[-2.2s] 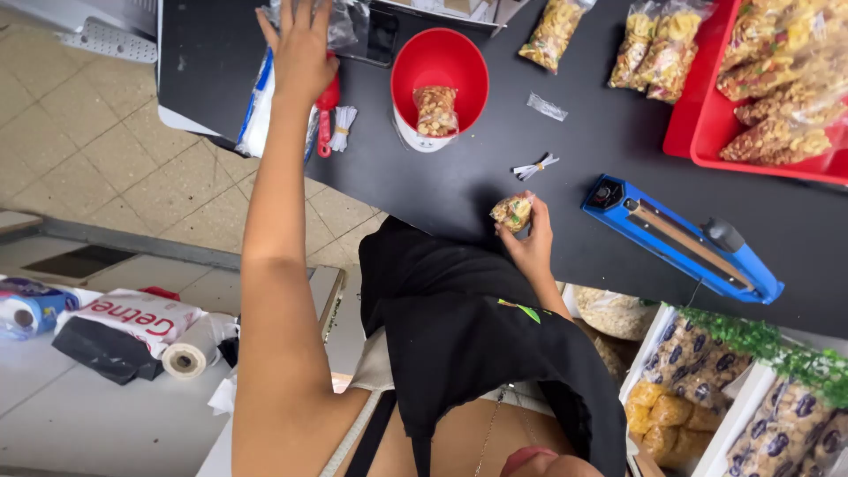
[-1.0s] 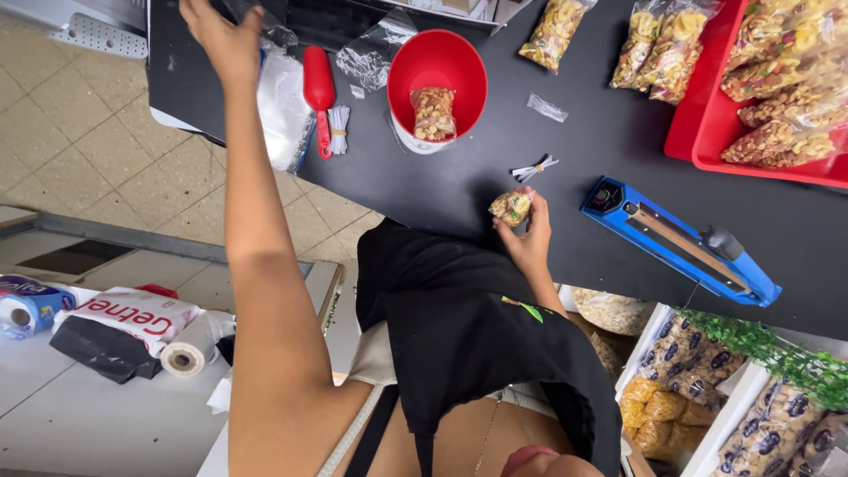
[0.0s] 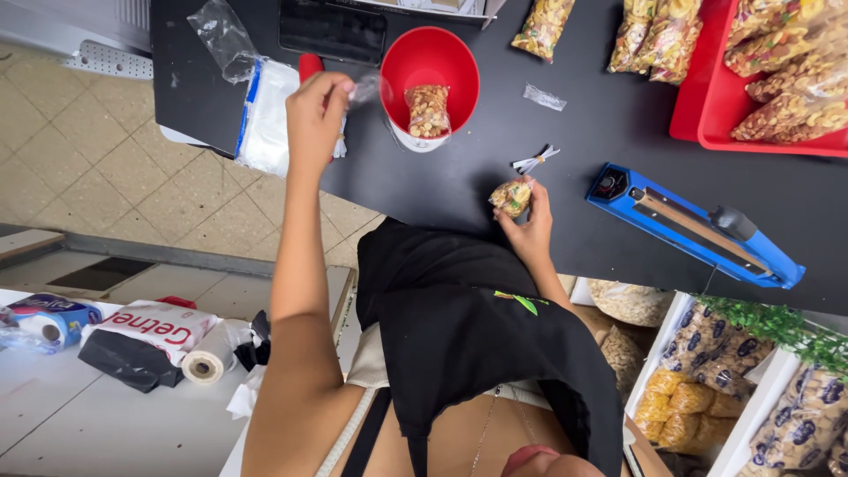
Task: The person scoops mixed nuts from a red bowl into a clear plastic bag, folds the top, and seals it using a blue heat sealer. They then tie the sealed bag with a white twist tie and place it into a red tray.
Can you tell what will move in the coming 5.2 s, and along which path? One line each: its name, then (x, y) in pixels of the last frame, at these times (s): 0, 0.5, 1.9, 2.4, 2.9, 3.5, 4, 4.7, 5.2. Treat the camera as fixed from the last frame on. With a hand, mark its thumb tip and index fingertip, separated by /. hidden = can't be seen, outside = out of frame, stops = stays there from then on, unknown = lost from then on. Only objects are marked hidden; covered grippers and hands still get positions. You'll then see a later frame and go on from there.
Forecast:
small clear bag of mixed nuts: (511, 197) (534, 209) (530, 206) (535, 205) (529, 205) (528, 199) (550, 167) (546, 137) (545, 138)
empty clear plastic bag: (367, 91) (507, 184) (537, 191) stops
left hand: (345, 84)/(353, 89) (497, 174)/(503, 170) (300, 68)/(313, 52) (530, 208)/(534, 192) (522, 202)/(522, 201) (528, 194)/(522, 196) (546, 158)/(540, 161) (536, 119)/(535, 124) (532, 121)/(539, 122)
right hand: (496, 208)/(525, 176) (515, 219)/(556, 191) (515, 217)/(548, 188) (506, 216)/(547, 186) (510, 222)/(545, 187) (535, 194)/(535, 193) (561, 164)/(561, 161) (562, 151)/(562, 150) (560, 153)/(557, 151)

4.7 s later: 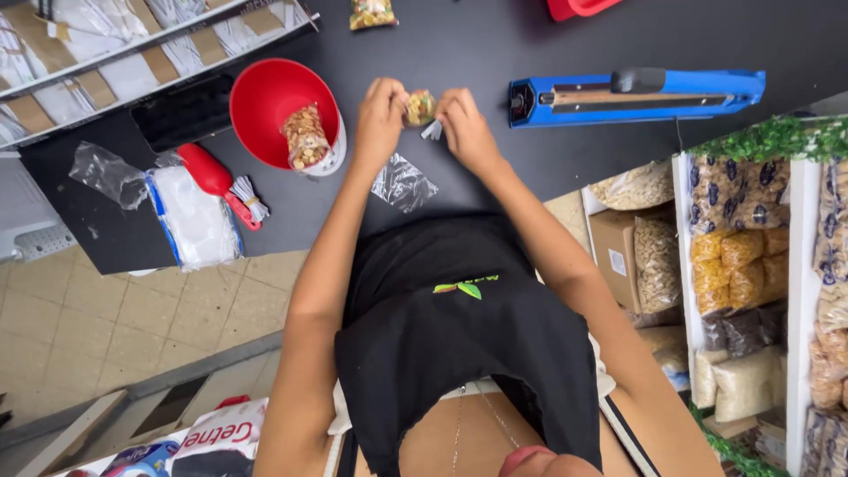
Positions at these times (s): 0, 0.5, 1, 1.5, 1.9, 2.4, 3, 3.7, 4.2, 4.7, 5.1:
small clear bag of mixed nuts: (419, 107) (418, 109) (421, 111) (417, 113) (429, 125) (470, 151) (469, 183) (452, 186) (456, 179) stops
empty clear plastic bag: (403, 183) (403, 183) (403, 183) (403, 183) (403, 183) (384, 174) (399, 167) (418, 138) (400, 133) (411, 137) (402, 144)
left hand: (400, 96)/(402, 101) (399, 100)/(404, 98) (400, 108)/(409, 99) (415, 150)/(403, 82) (443, 158)/(427, 88) (431, 219)/(419, 188) (416, 175)/(415, 177) (420, 164)/(427, 165) (434, 168)/(439, 155) (444, 187)/(449, 162) (435, 180)/(428, 158)
right hand: (440, 112)/(440, 110) (438, 115)/(435, 114) (412, 134)/(416, 113) (426, 122)/(433, 121) (419, 167)/(447, 93) (443, 175)/(474, 125) (445, 209)/(469, 160) (432, 207)/(441, 163) (436, 193)/(451, 152) (441, 190)/(454, 151) (430, 190)/(449, 149)

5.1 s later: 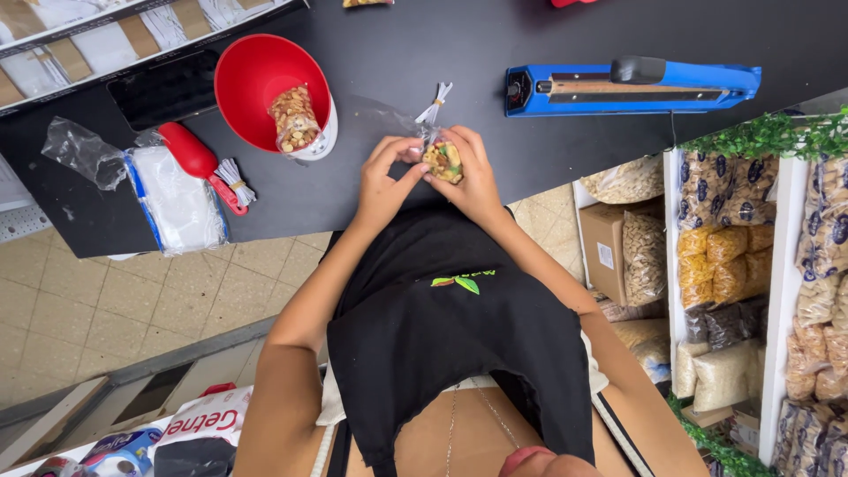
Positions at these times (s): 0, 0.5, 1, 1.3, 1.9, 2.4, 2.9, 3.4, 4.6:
small clear bag of mixed nuts: (444, 162) (415, 192) (399, 196) (396, 192) (395, 189) (391, 196) (398, 197) (425, 159) (427, 198)
crumpled empty clear plastic bag: (83, 152) (83, 152) (83, 152) (68, 162) (61, 189) (47, 163) stops
empty clear plastic bag: (395, 123) (388, 173) (280, 189) (222, 197) (118, 212) stops
smooth clear plastic bag: hidden hidden hidden hidden hidden hidden hidden (187, 224) (393, 150)
left hand: (428, 163)/(421, 140) (400, 189)/(392, 143) (129, 192)/(156, 210) (147, 145)/(87, 142) (113, 200)/(101, 187) (197, 212)/(174, 190) (206, 216)/(179, 197) (202, 211)/(179, 208) (392, 129)/(395, 126)
right hand: (422, 174)/(443, 131) (402, 220)/(399, 170) (389, 220)/(379, 175) (387, 215)/(377, 174) (385, 213)/(377, 171) (381, 219)/(374, 176) (387, 220)/(380, 178) (406, 180)/(414, 129) (439, 207)/(407, 182)

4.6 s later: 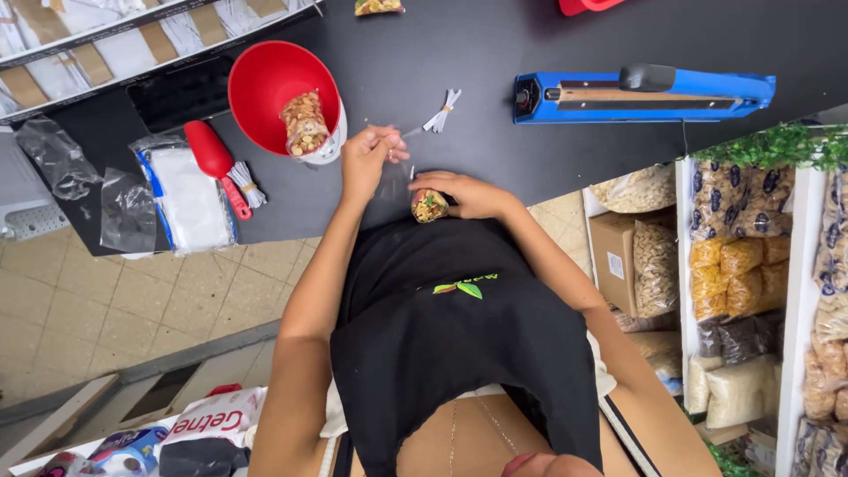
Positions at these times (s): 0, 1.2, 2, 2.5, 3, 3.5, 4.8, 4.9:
smooth clear plastic bag: (396, 156) (403, 134) (403, 113) (439, 132) (435, 131) (430, 120) stops
left hand: (395, 135)/(398, 133) (393, 124)/(401, 113) (396, 112)/(400, 95) (412, 118)/(382, 78) (441, 145)/(443, 129) (418, 119)/(419, 96) (427, 125)/(413, 110) (417, 121)/(407, 110)
right hand: (441, 213)/(409, 188) (434, 211)/(414, 188) (434, 168)/(432, 135) (447, 126)/(454, 134) (431, 129)/(449, 147) (428, 133)/(443, 142) (439, 104)/(442, 99) (436, 109)/(438, 101)

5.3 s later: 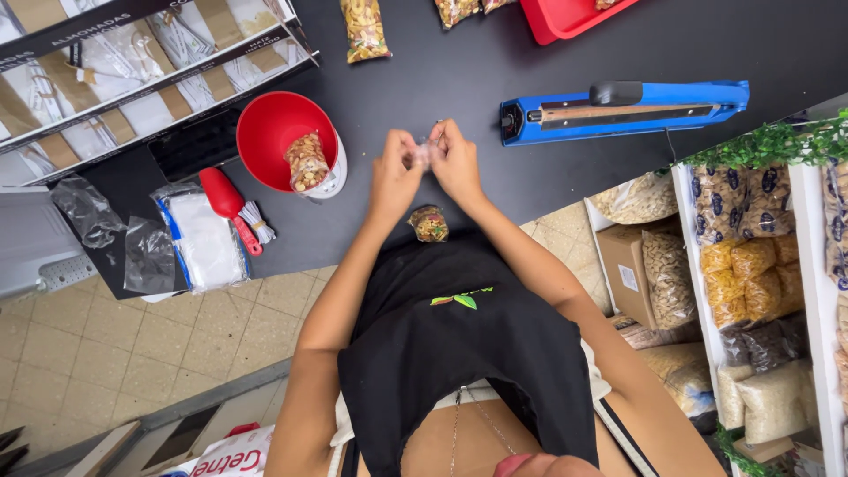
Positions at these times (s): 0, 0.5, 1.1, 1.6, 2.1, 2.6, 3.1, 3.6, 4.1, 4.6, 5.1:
small clear bag of mixed nuts: (428, 224) (428, 224) (428, 225) (429, 202) (431, 194) (434, 196) stops
smooth clear plastic bag: (424, 154) (426, 159) (403, 166) (404, 167) (417, 166) (413, 173) (413, 169) stops
left hand: (420, 159)/(413, 147) (411, 166)/(415, 153) (393, 171)/(399, 165) (397, 182)/(400, 160) (413, 194)/(417, 168) (410, 187)/(415, 166) (408, 180)/(406, 179) (415, 184)/(410, 183) (424, 191)/(420, 188) (431, 193)/(428, 194) (416, 193)/(414, 194)
right hand: (431, 148)/(432, 137) (437, 154)/(436, 147) (448, 237)/(422, 213) (424, 221)/(417, 184) (423, 209)/(420, 169) (428, 197)/(421, 167) (426, 200)/(421, 168) (423, 196)/(436, 182) (431, 187)/(429, 178) (432, 188)/(433, 171) (442, 182)/(439, 178)

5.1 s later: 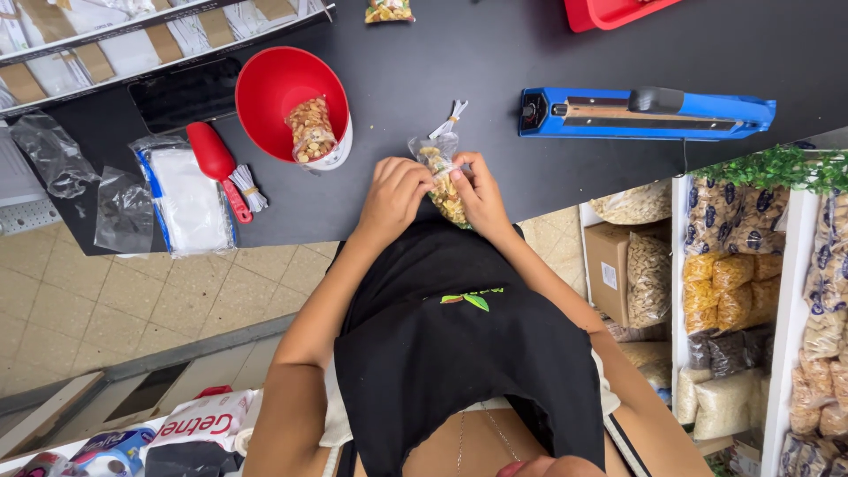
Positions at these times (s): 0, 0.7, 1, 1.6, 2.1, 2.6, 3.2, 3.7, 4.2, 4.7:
small clear bag of mixed nuts: (447, 189) (447, 198) (447, 202) (446, 200) (439, 197) (434, 202) (434, 207) (444, 225) (458, 240) (461, 229)
smooth clear plastic bag: (433, 151) (436, 158) (437, 159) (438, 158) (433, 152) (427, 160) (433, 169) (441, 183) (440, 195) (437, 186)
left hand: (431, 183)/(429, 183) (433, 185)/(430, 165) (436, 186)/(429, 174) (432, 182)/(430, 175) (439, 165)/(443, 161) (434, 172)/(427, 161) (434, 195)/(431, 187) (438, 263)/(433, 210) (442, 240)/(438, 226) (442, 220)/(439, 217)
right hand: (457, 172)/(454, 166) (449, 179)/(454, 167) (446, 179)/(452, 166) (441, 185)/(454, 167) (445, 173)/(453, 163) (441, 180)/(449, 173) (455, 188)/(454, 188) (453, 211)/(454, 207) (457, 228)/(457, 224) (461, 242)/(464, 199)

